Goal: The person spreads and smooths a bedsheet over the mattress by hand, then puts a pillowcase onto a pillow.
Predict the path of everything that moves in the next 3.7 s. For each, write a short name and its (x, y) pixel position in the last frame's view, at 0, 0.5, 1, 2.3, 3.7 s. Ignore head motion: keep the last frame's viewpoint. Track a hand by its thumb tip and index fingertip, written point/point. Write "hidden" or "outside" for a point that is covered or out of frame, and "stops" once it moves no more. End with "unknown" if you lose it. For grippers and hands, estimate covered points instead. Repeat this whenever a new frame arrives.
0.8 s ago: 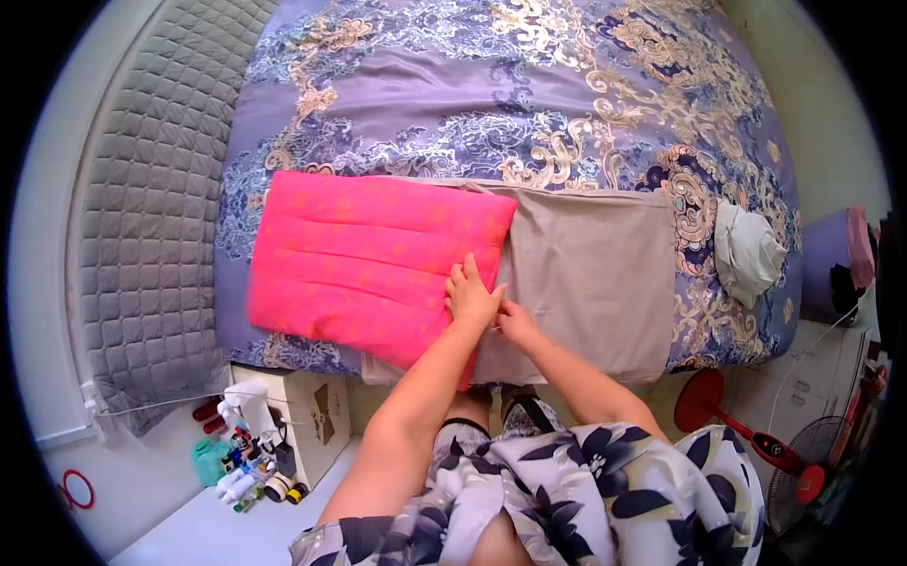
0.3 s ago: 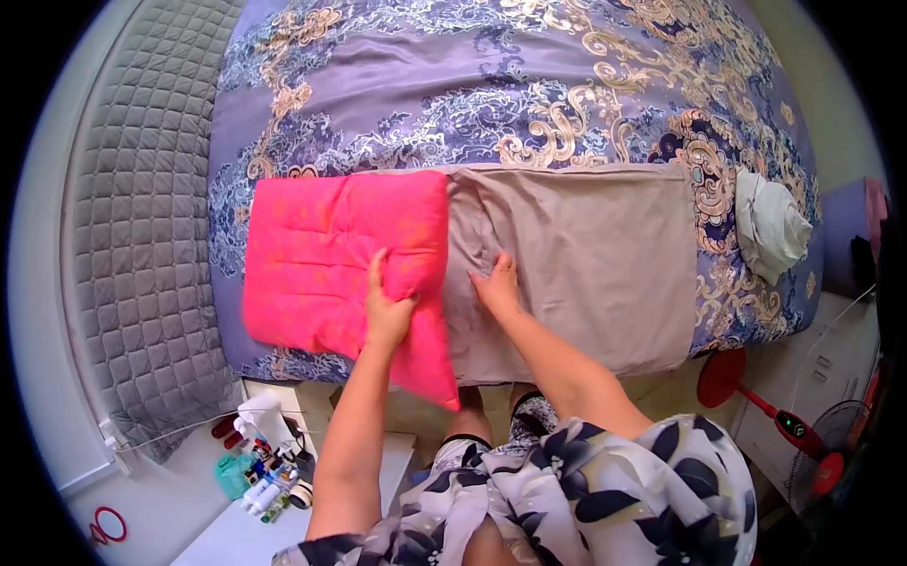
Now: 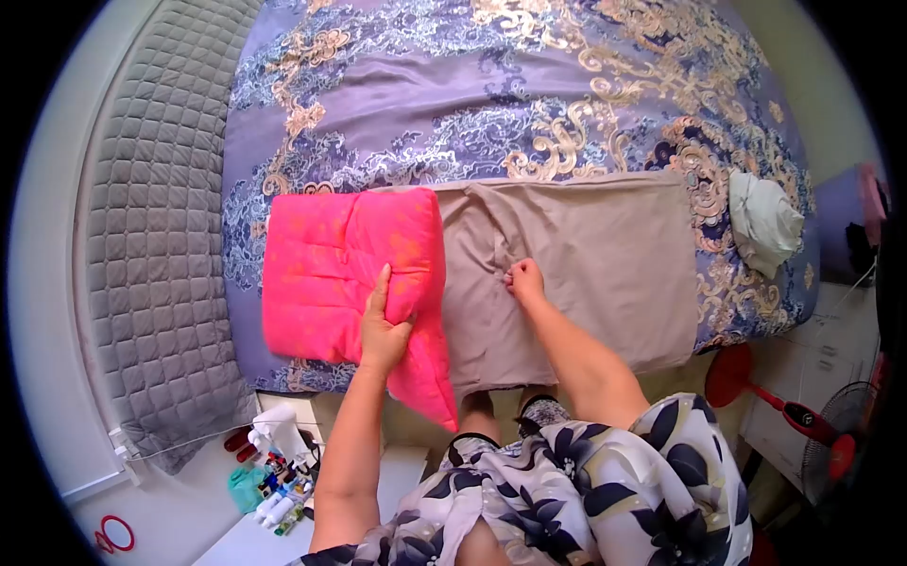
pink pillow: (361, 283) (373, 288) (365, 310) outside outside
gray-beige pillowcase: (567, 276) (568, 274) (585, 292) (184, 464) (275, 336)
left hand: (413, 315)/(388, 265) (424, 340)/(414, 290) (449, 362)/(461, 316) (269, 308)/(249, 223) (303, 318)/(289, 293)

